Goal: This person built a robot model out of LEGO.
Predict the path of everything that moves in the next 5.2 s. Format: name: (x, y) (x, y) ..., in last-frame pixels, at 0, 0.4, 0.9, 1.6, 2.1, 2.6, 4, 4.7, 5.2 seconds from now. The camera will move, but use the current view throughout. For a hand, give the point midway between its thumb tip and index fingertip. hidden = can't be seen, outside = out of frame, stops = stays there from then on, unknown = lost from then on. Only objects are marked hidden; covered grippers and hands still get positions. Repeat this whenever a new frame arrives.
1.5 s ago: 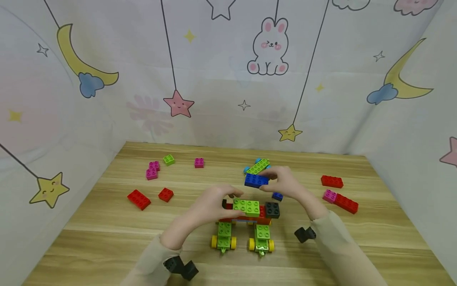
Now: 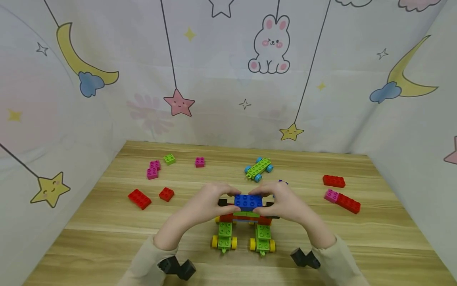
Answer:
blue 2x4 brick: (283, 183) (283, 183) (283, 183) (283, 183) (283, 183) (283, 183) (283, 183) (283, 183) (280, 192)
right hand: (247, 201) (246, 201) (246, 202) (245, 203) (245, 203) (246, 203) (253, 192) (280, 182) (276, 187)

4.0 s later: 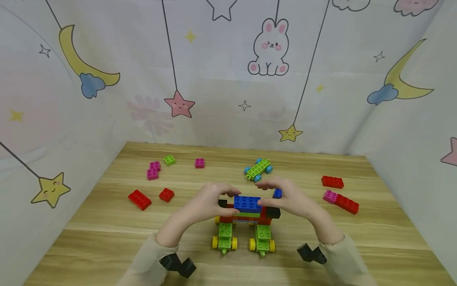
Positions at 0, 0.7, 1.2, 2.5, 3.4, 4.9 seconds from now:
blue 2x4 brick: (278, 192) (278, 192) (280, 190) (278, 192) (274, 178) (248, 193)
left hand: (236, 202) (238, 204) (238, 204) (238, 202) (238, 198) (237, 190)
right hand: (252, 192) (279, 183) (275, 188) (274, 190) (269, 178) (244, 193)

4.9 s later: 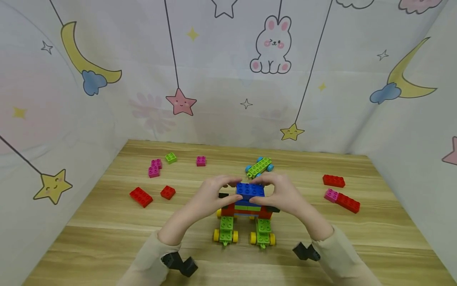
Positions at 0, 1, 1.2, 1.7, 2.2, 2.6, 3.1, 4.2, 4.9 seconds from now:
left hand: (239, 188) (239, 191) (238, 191) (238, 191) (238, 192) (234, 190) (206, 180) (147, 187) (145, 196)

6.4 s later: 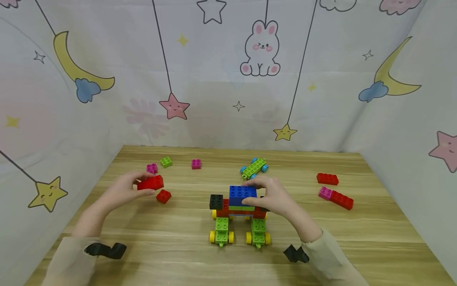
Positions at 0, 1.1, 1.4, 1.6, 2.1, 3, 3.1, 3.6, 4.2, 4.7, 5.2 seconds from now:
red 2x4 brick: (150, 184) (220, 180) (225, 183) (227, 185) (230, 187) stops
left hand: (153, 184) (223, 181) (228, 183) (231, 185) (234, 187) (234, 188) (234, 188) (234, 189) (234, 189) (233, 189) (238, 189)

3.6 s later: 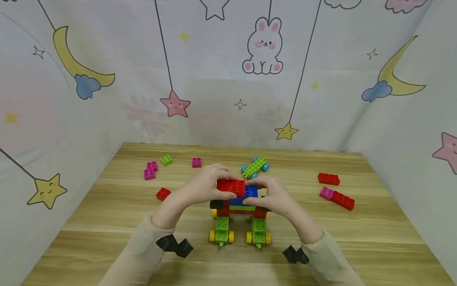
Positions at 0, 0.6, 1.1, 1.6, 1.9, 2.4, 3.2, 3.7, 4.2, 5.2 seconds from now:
right hand: (239, 191) (239, 192) (240, 192) (239, 191) (239, 192) (258, 183) (326, 178) (333, 188) (334, 193) (334, 198)

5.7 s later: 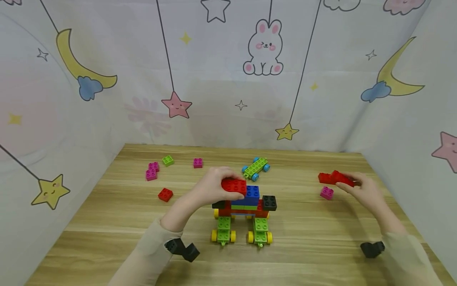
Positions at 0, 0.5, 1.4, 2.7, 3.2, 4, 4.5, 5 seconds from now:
red 2x4 brick: (343, 180) (306, 169) (263, 183) (260, 187) stops
right hand: (332, 178) (297, 168) (254, 182) (251, 188) (249, 188) (251, 189) (247, 188) (247, 188)

